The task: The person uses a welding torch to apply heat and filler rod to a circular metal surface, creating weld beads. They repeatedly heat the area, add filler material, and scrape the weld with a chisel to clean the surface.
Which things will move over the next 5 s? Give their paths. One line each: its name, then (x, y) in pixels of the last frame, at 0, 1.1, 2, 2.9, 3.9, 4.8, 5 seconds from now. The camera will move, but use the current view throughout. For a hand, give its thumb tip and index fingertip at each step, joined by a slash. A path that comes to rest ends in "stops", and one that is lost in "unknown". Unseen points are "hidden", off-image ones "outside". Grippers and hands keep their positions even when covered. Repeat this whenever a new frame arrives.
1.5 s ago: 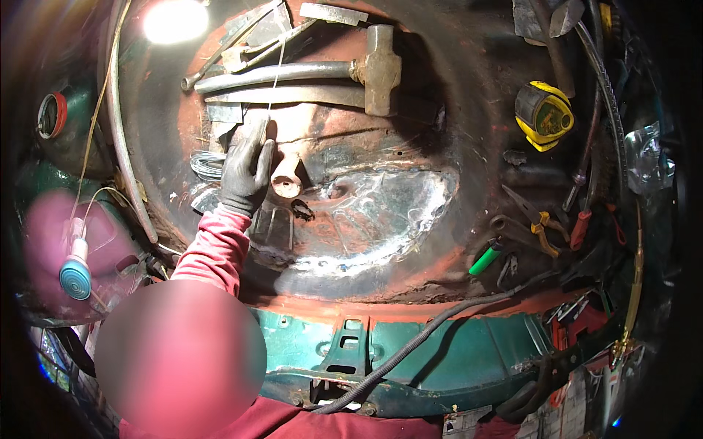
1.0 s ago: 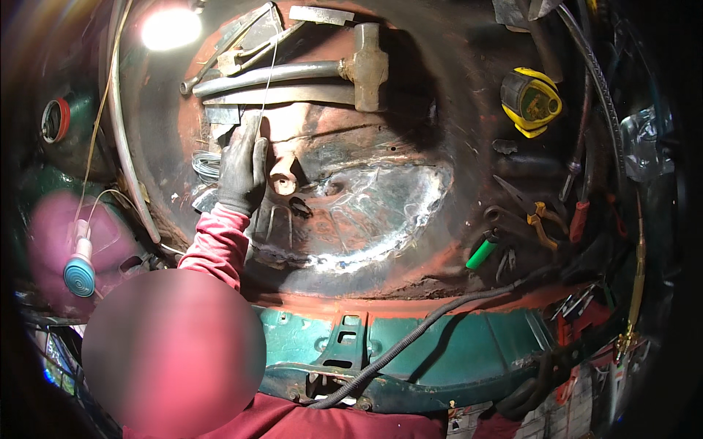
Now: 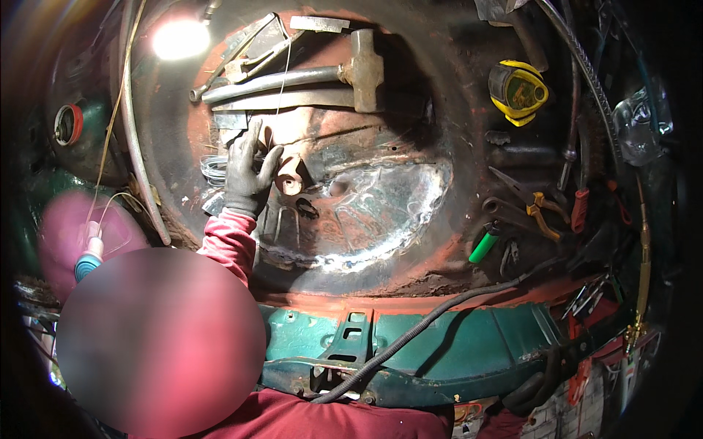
coil of filler wire: (216, 170) (223, 169) (250, 175) (253, 244) (251, 236) (211, 162) (214, 155)
pointed hammer with ribbed steel handle: (588, 75) (570, 49) (390, 230) (382, 223) (395, 206) (592, 89) (581, 106)
left hand: (276, 149)/(258, 117) (273, 168)/(261, 146) (244, 194)/(245, 176) (231, 274)/(240, 254) (230, 257)/(238, 239) (253, 140)/(244, 109) (260, 134)/(250, 105)
right hand: (541, 379)/(557, 347) (598, 97)/(600, 58) (423, 265)/(419, 232) (441, 252)/(397, 225) (447, 240)/(414, 217) (599, 156)/(609, 124) (601, 164)/(611, 131)

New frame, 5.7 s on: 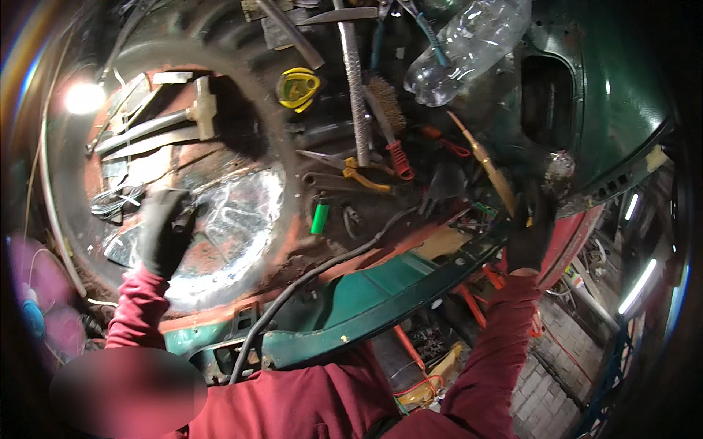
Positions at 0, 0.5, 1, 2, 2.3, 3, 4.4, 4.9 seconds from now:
brass welding torch: (497, 181) (500, 182) (526, 191) (328, 383) (310, 393) (361, 348) (358, 335) (356, 320)
green lighter: (320, 217) hidden hidden (323, 398) (282, 404) (172, 380) (174, 358) (259, 319)
left hand: (189, 213)/(182, 194) (320, 210)/(312, 201) (305, 231)/(303, 219) outside/(379, 419) outside/(343, 417) (151, 402)/(152, 367) (131, 359)/(179, 364) (260, 352)/(257, 336)
right hand: (520, 197)/(533, 176) (513, 213)/(528, 184) (525, 247)/(534, 231) (418, 420)/(428, 392) (411, 410)/(418, 402) (449, 384)/(461, 380) (443, 378)/(443, 373) (436, 375)/(437, 364)

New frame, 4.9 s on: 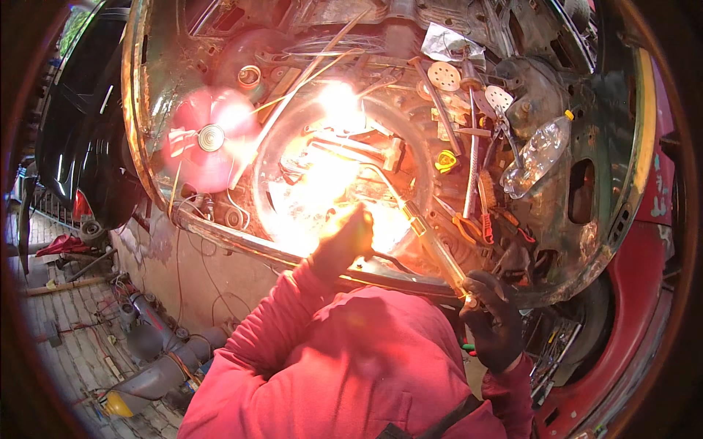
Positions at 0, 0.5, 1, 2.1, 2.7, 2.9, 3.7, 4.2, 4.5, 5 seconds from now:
coil of filler wire: (302, 169) (302, 169) (302, 169) (302, 169) (302, 169) (305, 171) (299, 178) (300, 236) (304, 227) (311, 224)
brass welding torch: (434, 244) (437, 230) (446, 241) (437, 229) (471, 235) (496, 225) (502, 231) (465, 243) (436, 228) (422, 214)
green lighter: (378, 227) (429, 244) (435, 252) hidden hidden hidden hidden hidden hidden hidden
left hand: (374, 233)/(379, 227) (449, 247)/(444, 255) (451, 259)/(451, 258) (442, 287)/(464, 256) (350, 216)/(349, 206) (313, 176)/(313, 165) (318, 180)/(325, 172) (316, 213)/(319, 226) (322, 208)/(324, 220) (312, 211)/(321, 212)
right hand: (464, 315)/(469, 284) (455, 299)/(474, 269) (458, 312)/(470, 296) (465, 322)/(481, 289) (484, 319)/(502, 289) (506, 302)/(518, 288) (524, 284)/(511, 289) (492, 290)/(495, 287) (468, 263)/(467, 246) (455, 226)/(447, 243)

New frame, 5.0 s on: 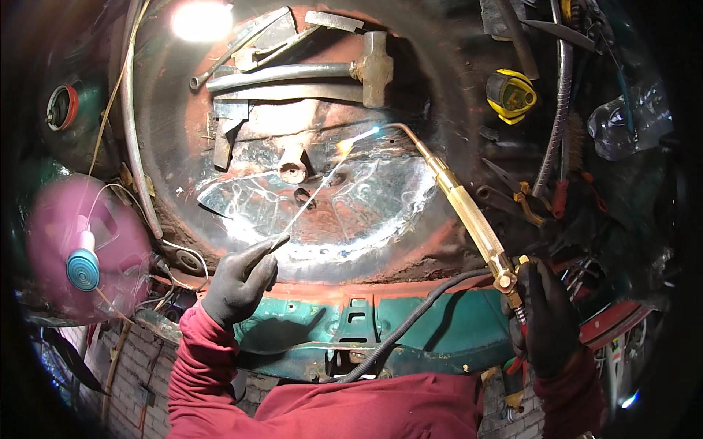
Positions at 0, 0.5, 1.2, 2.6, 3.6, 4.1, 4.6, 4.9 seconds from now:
coil of filler wire: (280, 239) (294, 236) (298, 234) (405, 303) (406, 296) (391, 292) (307, 224) (297, 233)
brass welding torch: (468, 214) (460, 223) (454, 223) (452, 280) (455, 277) (462, 268) (476, 237) (465, 225)
left hand: (271, 260)/(284, 238) (282, 256)/(288, 237) (280, 256)/(292, 233) (476, 382)/(510, 345) (478, 379)/(512, 343) (469, 378)/(507, 322) (294, 253)/(306, 214) (284, 257)/(292, 235)
right hand: (533, 269)/(514, 285) (524, 269)/(504, 287) (515, 261)/(497, 282) (523, 342)/(507, 337) (523, 343)/(511, 334) (531, 327)/(514, 331) (532, 292)/(517, 304) (524, 277)/(508, 295)

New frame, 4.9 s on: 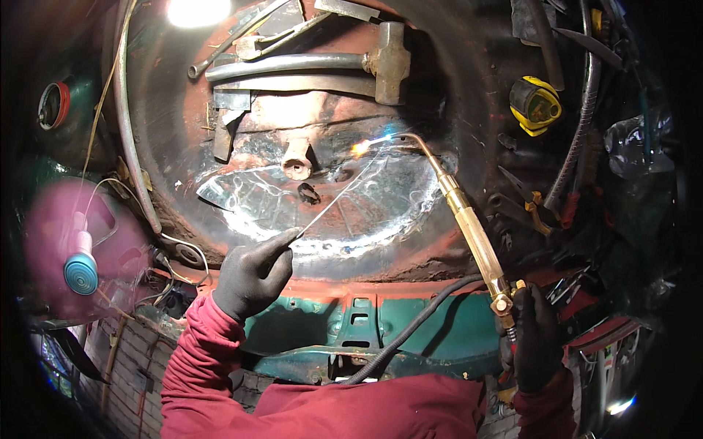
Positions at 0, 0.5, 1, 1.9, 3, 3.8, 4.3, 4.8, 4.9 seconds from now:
coil of filler wire: (299, 235) (298, 231) (295, 232) (295, 234) (293, 238) (298, 279) stops
brass welding torch: (472, 230) (461, 238) (460, 239) (460, 238) (460, 242) (456, 246) (457, 242) (455, 242) (456, 248)
left hand: (285, 258)/(293, 236) (280, 252)/(289, 237) (276, 252)/(287, 238) (281, 253)/(288, 238) (279, 256)/(287, 241) (366, 319)/(385, 296) (389, 319)/(401, 292) (392, 314)/(398, 288) (392, 311)/(392, 283)
right hand: (528, 289)/(511, 304) (518, 287)/(502, 303) (515, 291)/(502, 300) (519, 289)/(508, 295) (517, 288)/(502, 296) (507, 309)/(497, 305) (511, 286)/(497, 292) (511, 286)/(495, 291) (511, 294)/(496, 301)

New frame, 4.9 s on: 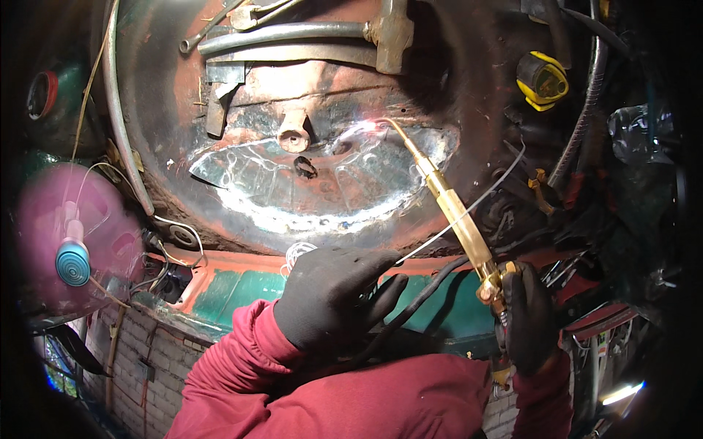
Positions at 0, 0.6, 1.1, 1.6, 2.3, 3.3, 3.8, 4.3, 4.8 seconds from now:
coil of filler wire: (300, 258) (333, 329) (345, 323) (333, 315) (304, 280) (302, 288) (304, 282) (306, 284) (302, 287)
pointed hammer with ribbed steel handle: (593, 99) (593, 99) (592, 96) (496, 155) (385, 176) (367, 190) (381, 170) (408, 161) (371, 181)
brass welding torch: (460, 223) (329, 268) (325, 249) (317, 257) stops
left hand: (396, 288)/(397, 258) (331, 266)/(323, 220) (339, 254)/(337, 237) (330, 262)/(328, 236) (331, 264)/(325, 239) (334, 269)/(323, 242) (336, 269)/(327, 241) (342, 264)/(330, 235) (338, 269)/(327, 242)
right hand: (517, 272)/(500, 279) (409, 358)/(433, 290) (565, 123)/(594, 103) (506, 212)/(509, 182) (425, 217)/(396, 190) (418, 220)/(382, 200) (427, 210)/(389, 179) (441, 198)/(409, 164) (433, 216)/(394, 187)

